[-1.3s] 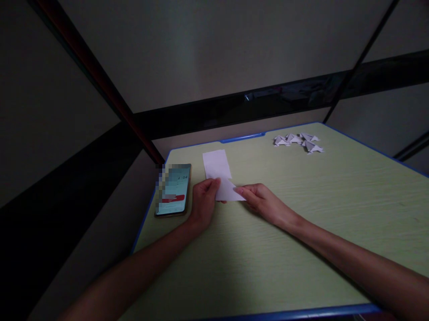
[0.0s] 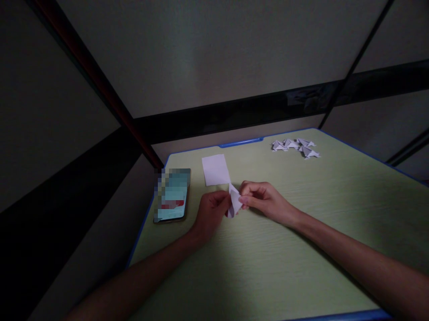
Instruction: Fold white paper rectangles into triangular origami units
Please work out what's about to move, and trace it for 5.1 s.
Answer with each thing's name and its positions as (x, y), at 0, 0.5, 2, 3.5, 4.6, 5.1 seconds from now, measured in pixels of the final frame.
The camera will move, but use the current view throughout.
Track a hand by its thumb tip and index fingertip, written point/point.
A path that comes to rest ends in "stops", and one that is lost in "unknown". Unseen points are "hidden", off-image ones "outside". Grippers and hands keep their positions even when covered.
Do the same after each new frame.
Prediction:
white creased origami paper: (235, 201) (237, 203) (241, 197) (238, 193) (233, 210) (229, 200)
left hand: (237, 196)/(238, 207) (236, 196)/(236, 198) (235, 194)/(235, 195) (233, 192)/(233, 199) (238, 197)/(232, 212) (223, 182)/(236, 206)
right hand: (239, 199)/(246, 207) (237, 197)/(248, 205) (238, 192)/(242, 189) (239, 192)/(244, 199) (238, 207)/(241, 220) (242, 196)/(249, 209)

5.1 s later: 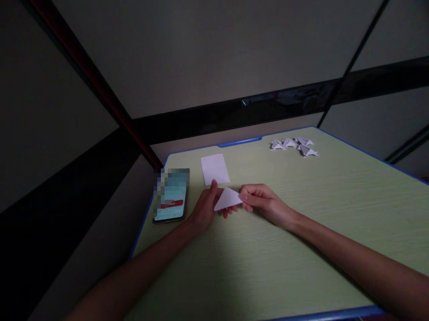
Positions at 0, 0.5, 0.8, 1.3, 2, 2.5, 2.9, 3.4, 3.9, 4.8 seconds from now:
white creased origami paper: (228, 199) (234, 200) (241, 207) (245, 209) (238, 197) (233, 193) (232, 193) (236, 198) (240, 207) (235, 194)
left hand: (222, 181)/(234, 205) (229, 193)/(236, 190) (236, 198)/(239, 195) (239, 200)/(238, 199) (232, 191)/(229, 198) (230, 188)/(228, 199) (230, 188)/(227, 199) (234, 191)/(232, 202) (239, 196)/(236, 208) (233, 192)/(231, 198)
right hand: (240, 195)/(248, 208) (242, 190)/(250, 202) (241, 192)/(250, 204) (237, 190)/(241, 197) (237, 199)/(238, 193) (235, 194)/(242, 197) (239, 189)/(248, 204) (242, 189)/(244, 205) (239, 201)/(238, 190) (242, 183)/(251, 195)

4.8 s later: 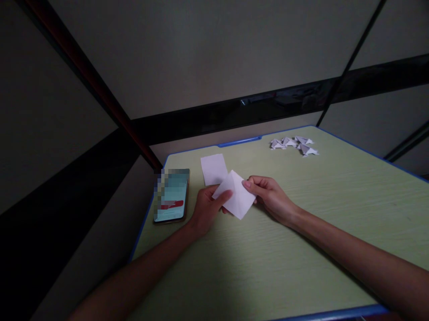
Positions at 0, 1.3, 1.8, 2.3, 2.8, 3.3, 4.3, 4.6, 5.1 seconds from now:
white creased origami paper: (235, 194) (237, 202) (241, 199) (223, 186) (242, 214) (241, 205) (245, 204) (233, 190) (243, 177)
left hand: (234, 192)/(232, 198) (244, 205)/(233, 215) (234, 198)/(232, 206) (200, 175)/(200, 179) (238, 195)/(230, 189) (236, 197)/(234, 197) (240, 203)/(241, 197) (227, 191)/(225, 187) (233, 201)/(241, 194)
right hand: (243, 183)/(251, 195) (239, 217)/(242, 217) (240, 201)/(247, 206) (247, 185)/(248, 190) (239, 197)/(241, 193) (241, 195)/(248, 193) (246, 186)/(245, 187) (247, 181)/(264, 179) (243, 187)/(240, 190)

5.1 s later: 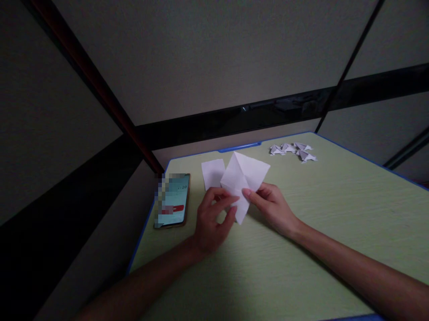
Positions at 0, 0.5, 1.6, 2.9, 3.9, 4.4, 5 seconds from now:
white creased origami paper: (242, 183) (238, 205) (239, 219) (242, 225) (244, 226) (241, 221) (247, 225)
left hand: (233, 207)/(240, 199) (232, 198)/(226, 191) (236, 199)/(234, 200) (240, 205)/(240, 204) (238, 203)/(238, 207) (233, 203)/(239, 202) (242, 214)/(247, 213)
right hand: (242, 192)/(239, 195) (238, 199)/(239, 200) (241, 194)/(241, 208) (243, 199)/(233, 194) (254, 204)/(253, 216) (243, 199)/(238, 197) (242, 199)/(246, 205)

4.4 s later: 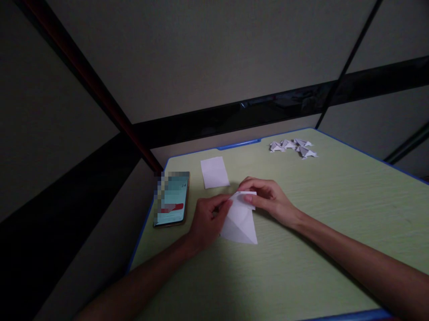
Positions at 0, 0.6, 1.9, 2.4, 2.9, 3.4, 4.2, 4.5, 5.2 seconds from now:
white creased origami paper: (241, 218) (247, 222) (245, 227) (246, 220) (250, 226) (245, 218) (241, 228) (240, 226) (244, 224)
left hand: (232, 201)/(239, 199) (242, 212)/(247, 211) (238, 201)/(235, 217) (235, 198)/(235, 205) (239, 204)/(241, 212) (233, 194)/(236, 196) (234, 196)/(234, 204) (229, 196)/(229, 205) (239, 202)/(236, 205)
right hand: (243, 197)/(238, 195) (242, 197)/(246, 203) (237, 199)/(239, 204) (243, 192)/(238, 188) (241, 199)/(249, 204) (239, 197)/(234, 201) (240, 199)/(240, 207) (236, 200)/(241, 206) (238, 202)/(246, 193)

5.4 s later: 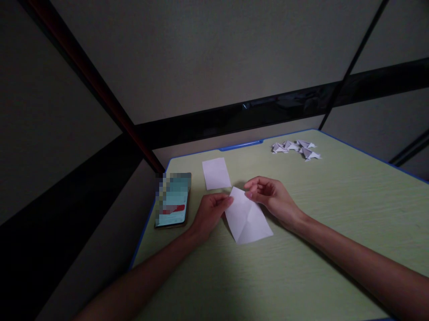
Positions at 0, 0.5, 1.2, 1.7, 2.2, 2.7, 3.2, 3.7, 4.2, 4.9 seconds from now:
white creased origami paper: (246, 218) (254, 224) (245, 218) (238, 198) (242, 201) (232, 190) (239, 199) (240, 198) (236, 206) (235, 206)
left hand: (236, 199)/(237, 205) (242, 206)/(241, 214) (230, 195)/(225, 207) (227, 193)/(223, 205) (235, 199)/(232, 201) (227, 192)/(225, 194) (231, 197)/(230, 193) (227, 193)/(231, 195) (222, 191)/(225, 198) (229, 191)/(229, 200)
right hand: (243, 194)/(246, 189) (241, 196)/(244, 202) (246, 191)/(258, 203) (246, 203)/(247, 185) (249, 188)/(248, 171) (242, 198)/(257, 165) (244, 197)/(244, 182) (244, 191)/(239, 192) (253, 206)/(229, 201) (250, 206)/(232, 196)

